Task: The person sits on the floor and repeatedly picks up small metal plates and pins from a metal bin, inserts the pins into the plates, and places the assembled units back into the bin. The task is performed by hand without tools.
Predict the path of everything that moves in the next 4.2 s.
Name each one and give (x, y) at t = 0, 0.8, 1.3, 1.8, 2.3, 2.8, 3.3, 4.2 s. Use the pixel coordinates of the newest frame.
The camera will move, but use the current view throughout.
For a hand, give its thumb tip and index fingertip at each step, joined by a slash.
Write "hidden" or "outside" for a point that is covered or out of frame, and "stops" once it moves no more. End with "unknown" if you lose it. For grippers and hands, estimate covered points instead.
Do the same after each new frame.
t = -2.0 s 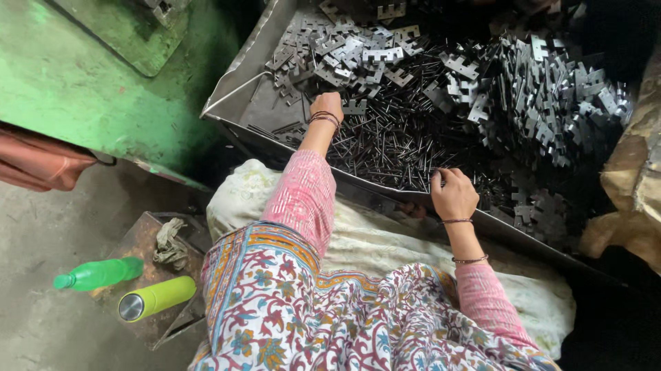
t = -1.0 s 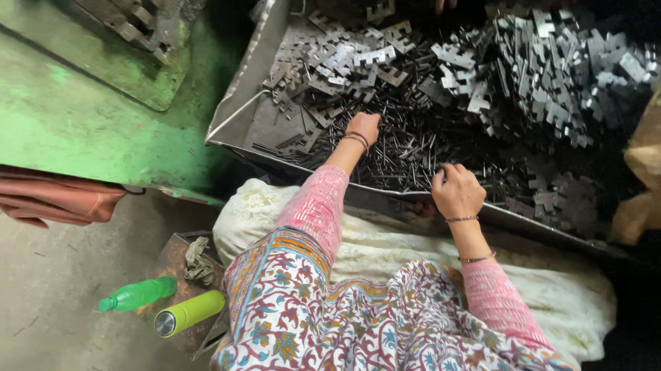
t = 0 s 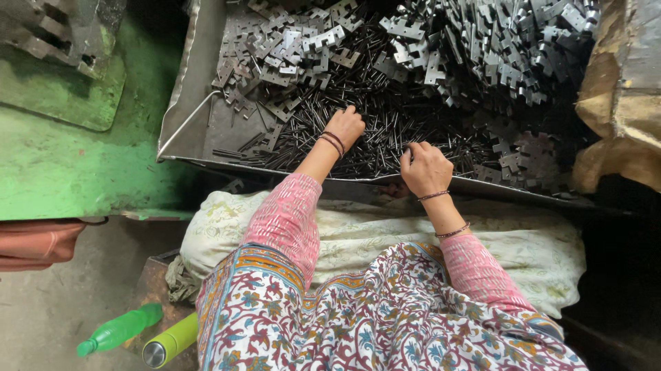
notched metal hinge plate: hidden hidden hidden (383, 117) (364, 137) stops
notched metal hinge plate: hidden hidden hidden hidden hidden (430, 66) (406, 95) (368, 140)
left hand: (354, 128)/(354, 129) (393, 117)/(395, 113) (400, 132)/(403, 128) (387, 109)/(387, 98) (374, 131)/(369, 115) (368, 129)/(364, 118) (366, 127)/(365, 118) (354, 117)/(371, 119)
right hand: (407, 151)/(408, 147) (413, 150)/(416, 149) (413, 149)/(415, 149) (414, 149)/(416, 150) (416, 150)/(417, 148) (420, 95)/(425, 84) (428, 76)/(430, 71) (366, 152)/(367, 130)

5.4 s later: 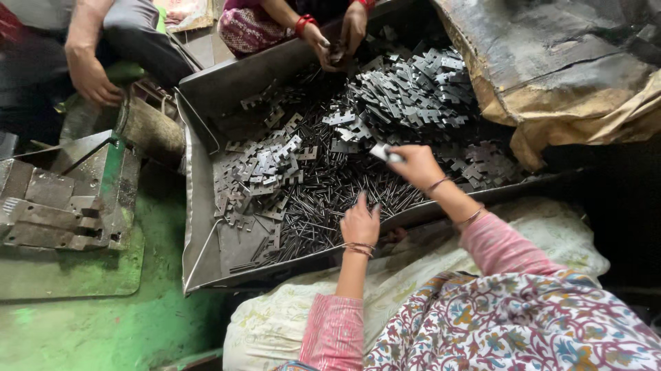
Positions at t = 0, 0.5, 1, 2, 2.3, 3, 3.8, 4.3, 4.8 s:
notched metal hinge plate: hidden hidden hidden hidden hidden hidden (324, 191) (360, 197) (358, 193)
left hand: (377, 206)/(362, 194) (395, 211)/(377, 206) (386, 203)/(372, 201) (297, 177)/(288, 176) (289, 191)/(281, 191) (308, 201)/(316, 194) (326, 198)/(322, 192) (371, 193)/(364, 191) (366, 191)/(361, 187)

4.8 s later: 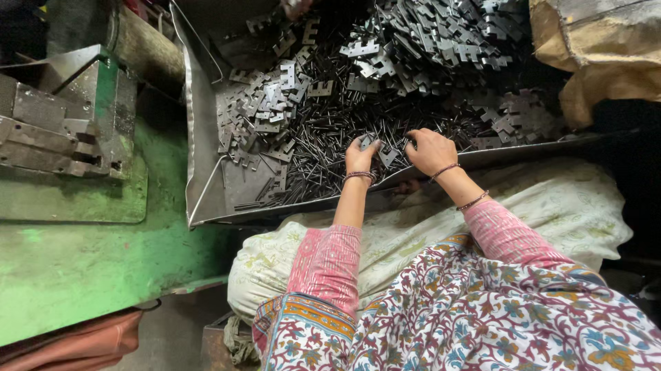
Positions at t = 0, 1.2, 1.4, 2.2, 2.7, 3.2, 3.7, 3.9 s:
notched metal hinge plate: hidden hidden hidden (405, 136) (400, 135) (379, 141) (376, 149) (375, 147)
left hand: (378, 142)/(373, 137) (378, 147)/(367, 135) (378, 146)/(369, 134) (377, 147)/(366, 134) (378, 144)/(368, 134) (370, 140)/(369, 135) (361, 138)/(369, 133) (364, 140)/(370, 133)
right hand: (409, 143)/(409, 135) (448, 85)/(446, 71) (467, 62)/(463, 34) (419, 135)/(414, 121) (409, 144)/(413, 135) (382, 150)/(391, 141) (378, 161)/(382, 139) (379, 163)/(377, 139)

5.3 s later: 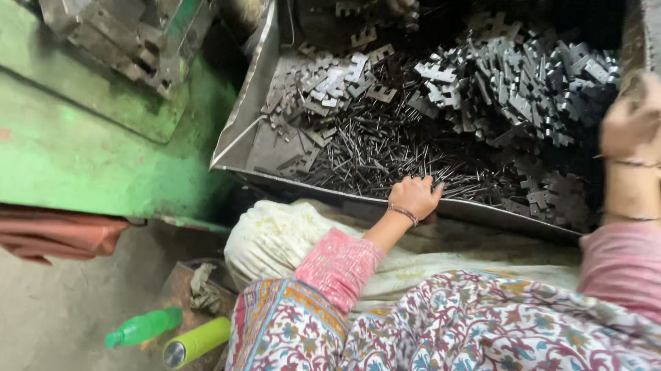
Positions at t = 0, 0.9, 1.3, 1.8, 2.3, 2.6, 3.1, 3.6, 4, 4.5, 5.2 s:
notched metal hinge plate: hidden hidden hidden hidden hidden (400, 147) (424, 157) (446, 167) (415, 162) (401, 165) (394, 165)
notched metal hinge plate: hidden hidden hidden hidden hidden hidden hidden hidden hidden (506, 136) (449, 162)
left hand: (441, 189)/(426, 189) (317, 117)/(319, 107) (344, 140)/(344, 130) (342, 157)/(344, 147) (375, 142)/(375, 140) (397, 150)/(401, 141) (441, 164)/(443, 161) (435, 171)/(439, 163) (417, 164)/(416, 161) (408, 173)/(405, 160) (404, 170)/(400, 161)

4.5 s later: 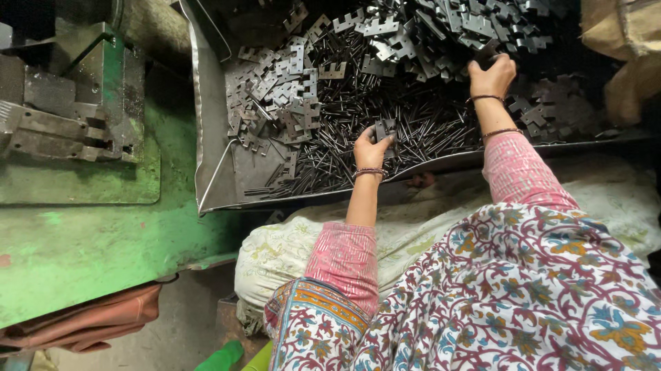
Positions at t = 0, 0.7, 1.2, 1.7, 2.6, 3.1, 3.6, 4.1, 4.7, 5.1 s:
notched metal hinge plate: (485, 55) (428, 111) (384, 140) (387, 138) hidden hidden hidden hidden hidden hidden
left hand: (393, 137)/(385, 125) (389, 135)/(381, 127) (371, 128)/(384, 128) (384, 135)/(384, 126) (389, 126)/(394, 119) (402, 123)/(403, 117) (295, 146)/(293, 145) (299, 143)/(293, 141) (356, 148)/(363, 131) (359, 134)/(364, 126)
right hand: (472, 62)/(494, 58) (421, 126)/(431, 118) (385, 152)/(398, 146) (387, 154)/(394, 137) outside outside (440, 124)/(441, 120) (442, 125)/(444, 122) (445, 125)/(446, 120) (450, 123)/(452, 120)

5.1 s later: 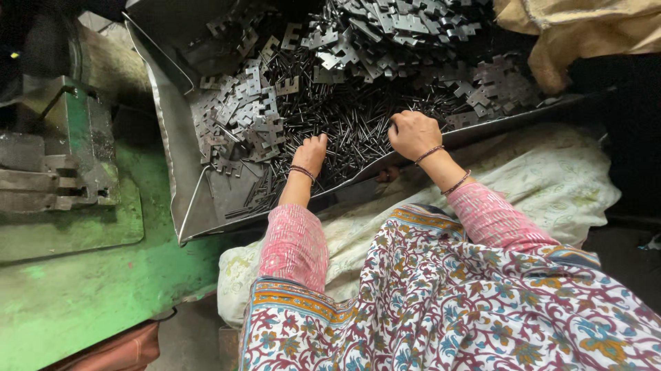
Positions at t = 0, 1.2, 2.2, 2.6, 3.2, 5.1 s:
left hand: (317, 148)/(320, 140) (346, 145)/(336, 126) (327, 134)/(337, 132) (319, 136)/(336, 132) (312, 136)/(331, 129) (346, 135)/(346, 130)
right hand: (392, 125)/(394, 122) (452, 82)/(450, 67) (348, 147)/(347, 133) (347, 143)/(344, 132) (333, 157)/(342, 146) (449, 47)/(439, 30)

